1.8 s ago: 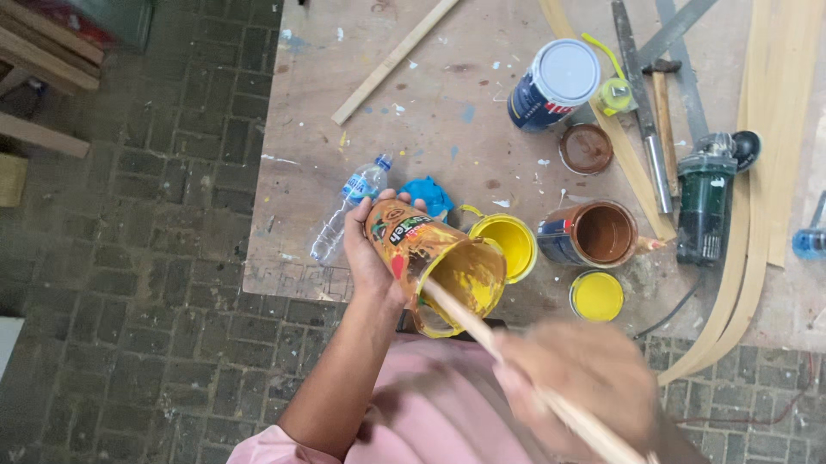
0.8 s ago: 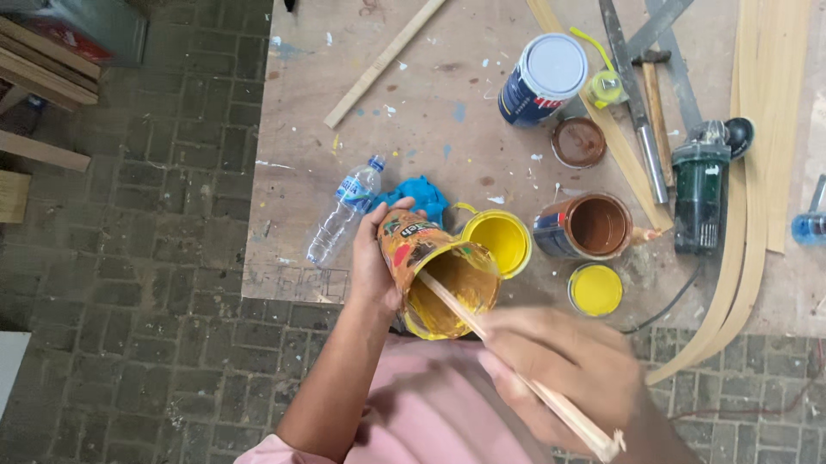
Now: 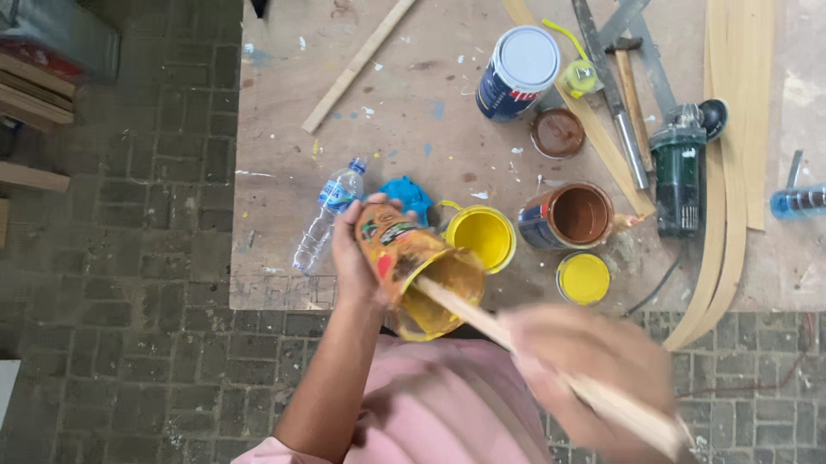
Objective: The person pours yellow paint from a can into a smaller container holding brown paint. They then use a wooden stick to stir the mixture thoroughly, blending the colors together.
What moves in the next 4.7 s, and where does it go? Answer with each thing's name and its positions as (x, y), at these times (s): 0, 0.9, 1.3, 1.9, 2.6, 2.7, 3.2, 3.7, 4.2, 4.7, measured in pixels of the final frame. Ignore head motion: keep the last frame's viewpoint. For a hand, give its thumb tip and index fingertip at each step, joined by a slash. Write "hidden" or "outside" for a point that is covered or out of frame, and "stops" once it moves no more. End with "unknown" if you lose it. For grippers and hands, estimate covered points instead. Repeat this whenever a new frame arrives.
printed plastic paint mixing cup: (416, 267) (361, 223) (381, 232) (433, 265) (446, 273) (446, 267) (459, 279) (459, 293) (463, 290) (511, 298)
wooden stirring stick: (542, 362) (544, 350) (567, 338) (519, 339) (525, 335) (543, 316) (547, 346) (561, 345) (587, 365) (706, 371)
left hand: (359, 205)/(380, 205) (261, 166)/(274, 157) (292, 172)/(304, 167) (372, 205)/(389, 206) (394, 206)/(418, 214) (397, 207)/(423, 214) (416, 216)/(444, 233) (415, 227)/(437, 241) (407, 214)/(433, 225) (453, 227)/(479, 235)
right hand: (529, 362)/(514, 351) (604, 459)/(600, 404) (619, 409)/(602, 356) (498, 327)/(492, 321) (524, 331)/(511, 320) (530, 338)/(518, 322) (526, 341)/(517, 334) (534, 363)/(521, 347) (578, 352)/(565, 341) (691, 351)/(666, 352)

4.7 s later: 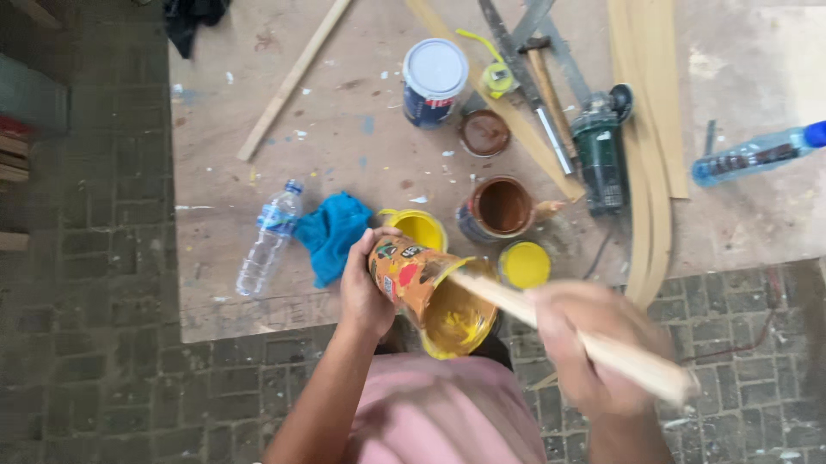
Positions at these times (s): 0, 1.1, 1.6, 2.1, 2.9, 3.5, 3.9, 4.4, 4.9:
printed plastic paint mixing cup: (434, 291) (606, 326) (590, 312) (590, 305) (593, 307) (588, 298) (611, 319) (605, 320) (617, 336)
wooden stirring stick: (561, 329) outside (808, 367) (812, 359) (771, 365) (774, 367) (808, 365) outside outside
left hand: (370, 231)/(396, 236) (551, 279)/(571, 273) (533, 276)/(553, 269) (531, 274)/(552, 267) (528, 283)/(551, 280) (524, 278)/(547, 274) (558, 276)/(577, 285) (564, 283)/(590, 285) (572, 286)/(593, 296)
right hand: (545, 312)/(533, 318) (819, 381)/(790, 376) (800, 370)/(775, 362) (803, 360)/(787, 352) (762, 360)/(747, 355) (774, 366)/(758, 357) (799, 373)/(781, 368) outside outside

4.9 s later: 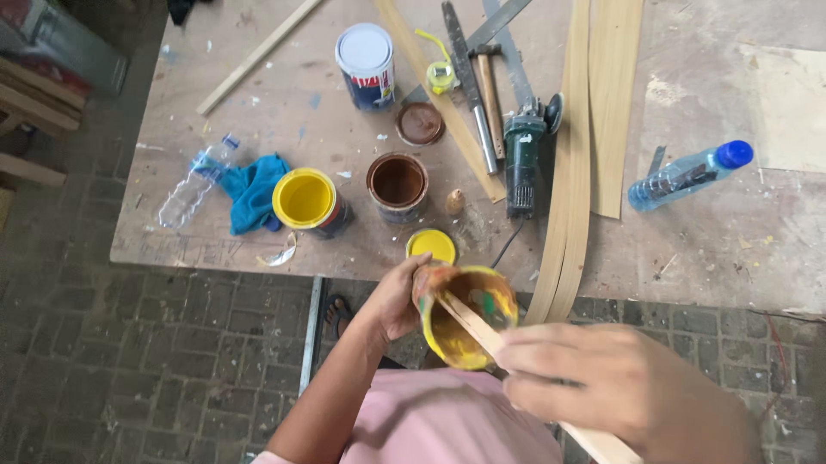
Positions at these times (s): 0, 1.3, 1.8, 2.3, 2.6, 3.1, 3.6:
printed plastic paint mixing cup: (465, 313) (453, 280) (455, 276) (460, 274) (453, 269) (453, 275) (464, 266)
wooden stirring stick: (532, 378) (531, 349) (542, 331) (553, 319) (555, 321) (557, 337) (571, 310)
left hand: (431, 255)/(450, 269) (402, 219)/(425, 225) (404, 218)/(427, 222) (407, 218)/(432, 223) (393, 219)/(417, 220) (390, 219)/(414, 218) (403, 219)/(427, 220)
right hand: outside/(523, 407) (517, 340)/(510, 334) (527, 319)/(524, 307) (534, 312)/(526, 308) (542, 319)/(535, 307) (545, 330)/(537, 316) (565, 311)/(556, 300)

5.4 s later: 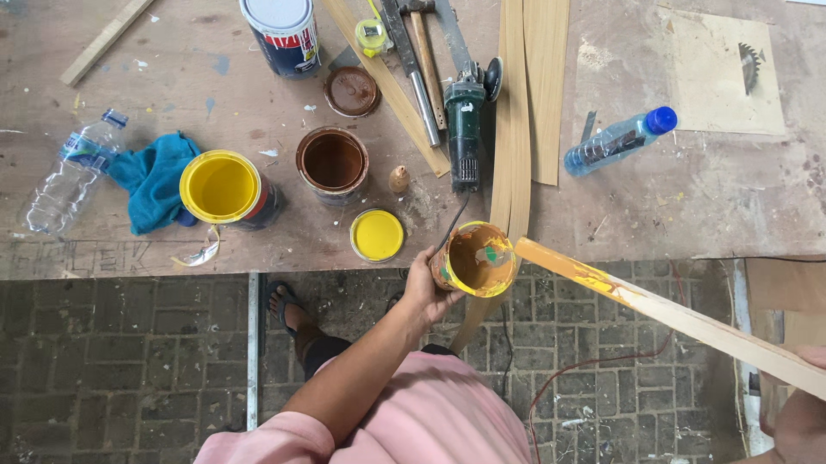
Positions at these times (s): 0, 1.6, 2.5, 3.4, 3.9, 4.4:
printed plastic paint mixing cup: (475, 259) (451, 270) (457, 262) (445, 245) (442, 249) (446, 253)
wooden stirring stick: (678, 316) (583, 357) (630, 329) (667, 354) (599, 352) (681, 340)
left hand: (434, 247)/(456, 249) (416, 223)/(423, 227) (415, 213)/(431, 216) (396, 207)/(409, 208) (392, 211)/(404, 211) (394, 215)/(409, 217)
right hand: (804, 351)/(791, 354) outside/(636, 448) (697, 368)/(690, 353) (742, 406)/(743, 391) (676, 430)/(648, 374) (769, 389)/(762, 385)

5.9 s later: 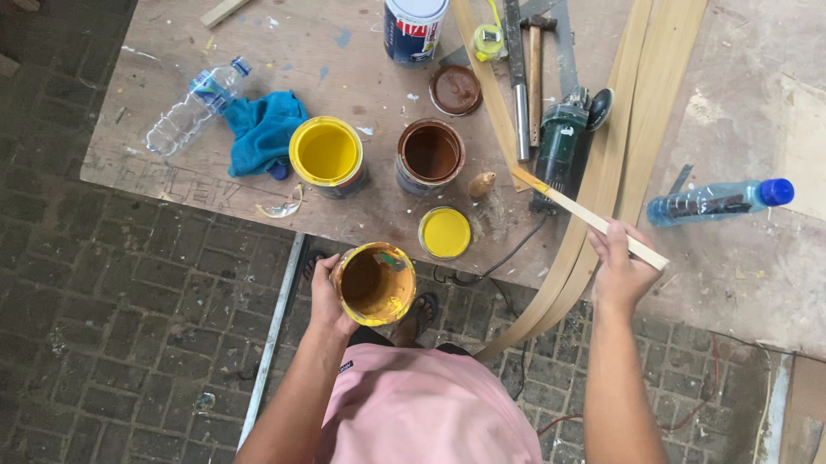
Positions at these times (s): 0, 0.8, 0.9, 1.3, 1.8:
printed plastic paint mixing cup: (373, 284) (378, 284) (379, 283) (390, 276) (369, 271)
wooden stirring stick: (590, 218) (667, 205) (719, 211) (769, 233) (687, 275)
left hand: (338, 258)/(355, 253) (342, 256)/(358, 256) (345, 255)/(360, 257) (359, 247)/(370, 254) (349, 242)/(364, 246)
right hand: (615, 226)/(620, 227) (704, 224)/(713, 229) (772, 240)/(777, 246) outside (778, 315)/(769, 308)

